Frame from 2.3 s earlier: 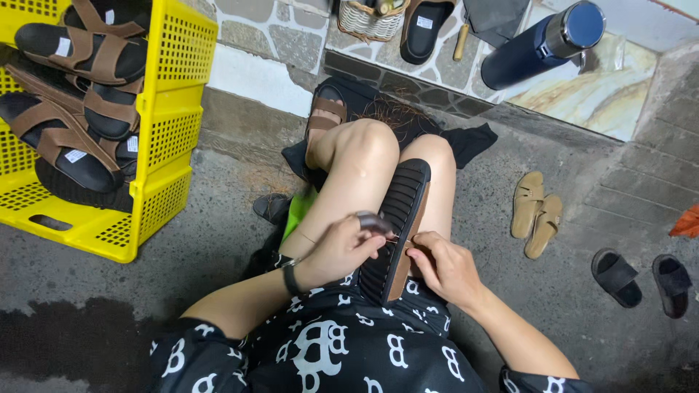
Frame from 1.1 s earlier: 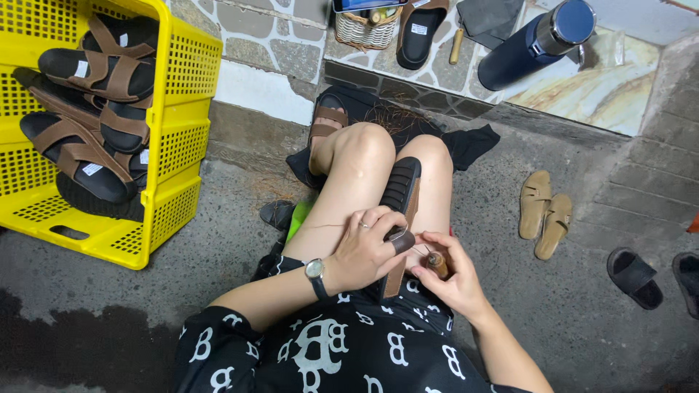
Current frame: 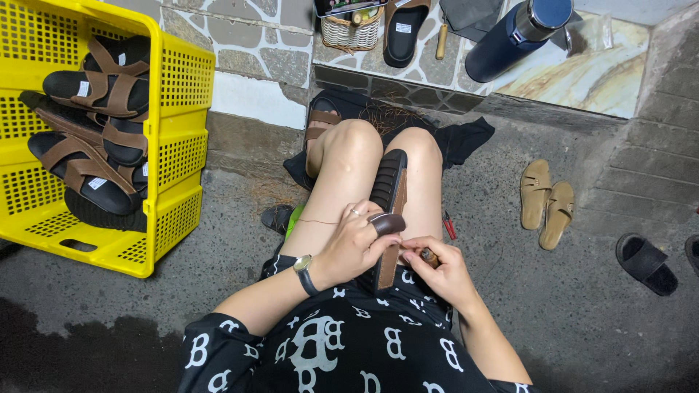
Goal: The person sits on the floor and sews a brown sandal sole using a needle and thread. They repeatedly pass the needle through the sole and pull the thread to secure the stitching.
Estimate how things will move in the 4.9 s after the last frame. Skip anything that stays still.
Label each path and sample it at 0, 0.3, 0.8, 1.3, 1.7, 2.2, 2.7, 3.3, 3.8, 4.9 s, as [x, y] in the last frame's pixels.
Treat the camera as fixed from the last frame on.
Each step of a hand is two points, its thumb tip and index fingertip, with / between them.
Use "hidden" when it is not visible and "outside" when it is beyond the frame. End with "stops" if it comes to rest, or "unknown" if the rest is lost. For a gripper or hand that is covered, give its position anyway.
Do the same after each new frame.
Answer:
wooden-handled stitching awl: [427, 257] [429, 261] [436, 253] [454, 257] [431, 221] [429, 243] [424, 242] [421, 230] [420, 228] [412, 232]
brown sewing thread: [319, 222] [318, 222] [318, 223] [417, 247] [405, 230] [369, 216] [373, 225] [328, 193] [328, 193] [316, 209]
left hand: [400, 239]/[396, 232] [397, 241]/[392, 230] [395, 256]/[393, 248] [407, 255]/[405, 228] [382, 244]/[357, 234] [355, 189]/[370, 205] [379, 239]/[354, 215] [379, 242]/[377, 194] [381, 241]/[383, 196] [390, 244]/[384, 233]
right hand: [405, 255]/[402, 246] [406, 258]/[403, 253] [409, 252]/[407, 246] [465, 247]/[469, 246] [434, 242]/[445, 206] [405, 243]/[402, 240] [400, 237]/[396, 234] [412, 239]/[398, 224] [417, 239]/[398, 225] [408, 240]/[409, 226]

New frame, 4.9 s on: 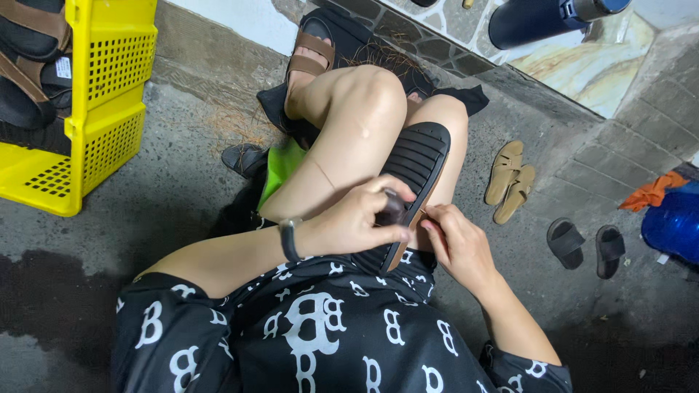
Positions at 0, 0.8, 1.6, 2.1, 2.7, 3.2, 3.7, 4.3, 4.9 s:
brown sandal with black ribbed sole: [406, 194] [414, 195] [417, 207] [403, 204] [402, 201] [399, 202] [401, 207] [405, 201] [407, 200]
wooden-handled stitching awl: [426, 216] [452, 216] [449, 236] [447, 250] [452, 241] [447, 245] [442, 235] [445, 226] [448, 217]
brown sewing thread: [324, 177] [429, 218] [455, 230] [407, 226] [412, 216] [399, 209] [395, 207] [393, 198] [348, 160]
left hand: [409, 232]/[401, 217] [419, 222]/[412, 198] [414, 255]/[394, 238] [401, 227]/[374, 207] [359, 154]/[391, 175] [390, 217]/[373, 204] [389, 222]/[377, 190] [316, 144]/[323, 110] [406, 231]/[418, 172]
right hand: [419, 224]/[423, 210] [472, 241]/[449, 214] [567, 252]/[543, 259] [425, 243]/[420, 238] [426, 230]/[418, 223] [422, 232]/[413, 223] [416, 227]/[411, 219] [516, 237]/[530, 220] [435, 225]/[425, 208]

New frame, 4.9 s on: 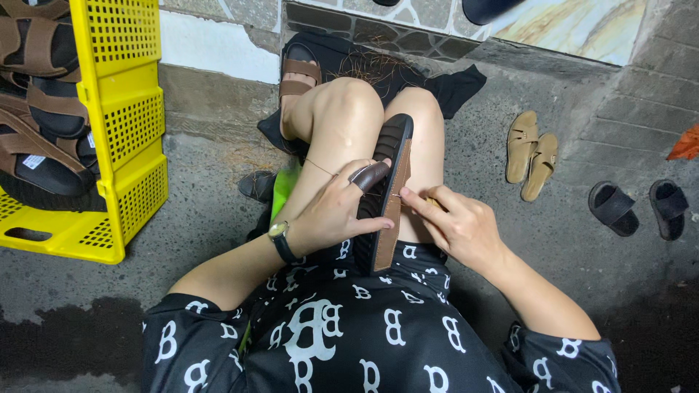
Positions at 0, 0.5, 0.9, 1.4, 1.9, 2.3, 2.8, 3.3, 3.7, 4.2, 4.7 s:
wooden-handled stitching awl: [430, 202] [402, 204] [430, 205] [392, 198] [415, 205] [434, 211] [439, 223] [416, 204] [541, 170] [448, 224] [444, 210]
brown sewing thread: [320, 167] [311, 164] [316, 171] [307, 189] [297, 208] [309, 208] [310, 207] [403, 202] [434, 196] [403, 211] [403, 197]
left hand: [391, 224]/[389, 165] [390, 214]/[390, 169] [403, 217]/[396, 170] [370, 204]/[378, 190] [387, 210]/[383, 196] [404, 209]/[405, 196] [401, 225]/[381, 225] [403, 220]/[384, 218] [403, 229]/[386, 214] [385, 195]/[367, 211] [373, 178]/[374, 183]
right hand: [419, 212]/[406, 198] [404, 208]/[400, 191] [422, 212]/[426, 194] [392, 212]/[394, 194] [417, 218]/[407, 205] [463, 228]/[437, 210] [430, 222]/[421, 218] [422, 215]/[416, 204] [538, 198]/[536, 179] [419, 221]/[415, 218] [417, 207]/[410, 205]

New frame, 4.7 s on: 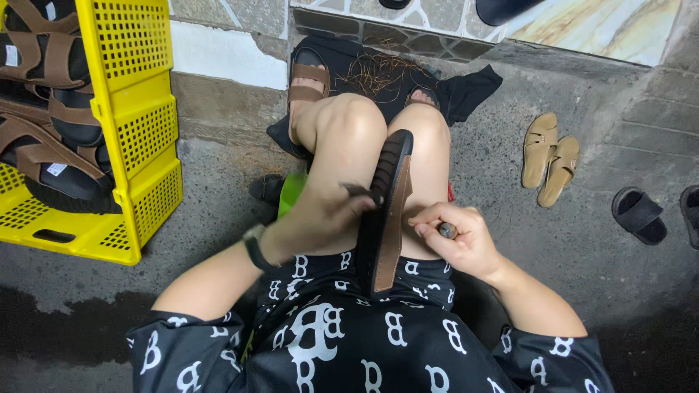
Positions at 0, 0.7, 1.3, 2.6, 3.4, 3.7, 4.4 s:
brown sandal with black ribbed sole: [384, 212] [383, 198] [385, 195] [392, 196] [398, 199] [396, 201] [380, 204]
wooden-handled stitching awl: [444, 229] [435, 214] [436, 198] hidden [422, 201] hidden hidden
brown sewing thread: [402, 216] [375, 196] [327, 146] hidden [316, 195] [314, 193] [417, 219]
left hand: [370, 199]/[372, 201] [378, 211]/[358, 189] [388, 211]/[388, 162] [393, 220]/[397, 201] [415, 209]/[408, 195] [403, 213]/[411, 206] [379, 225]/[358, 224]
right hand: [417, 225]/[410, 223] [413, 210]/[410, 201] [425, 209]/[409, 193] [411, 208]/[418, 197] [468, 228]/[438, 196] [447, 242]/[417, 225] [515, 198]/[504, 191]

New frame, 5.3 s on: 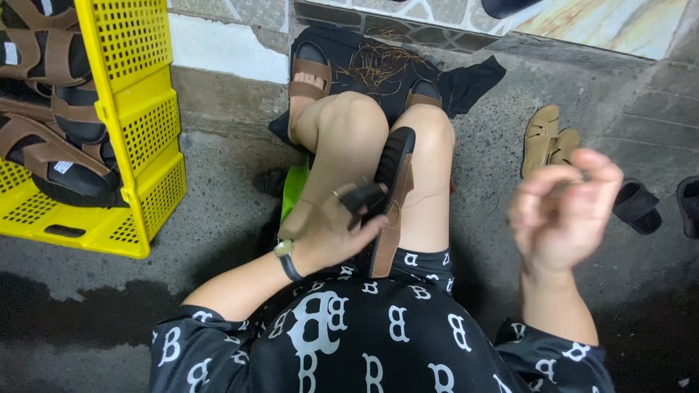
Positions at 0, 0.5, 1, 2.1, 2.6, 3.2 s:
wooden-handled stitching awl: hidden [439, 216] [443, 208] [431, 201] [402, 195] hidden
brown sewing thread: [421, 199] [394, 204] [391, 203] [393, 197] hidden hidden
left hand: [387, 222]/[380, 201] [361, 151]/[368, 169] [380, 211]/[361, 199] [386, 209]/[389, 170] [390, 209]/[392, 171] [393, 200]/[406, 189]
right hand: [567, 188]/[548, 169] [410, 218]/[408, 217] [411, 210]/[408, 207] [420, 211]/[407, 195] [401, 207]/[401, 192] [416, 205]/[421, 191]

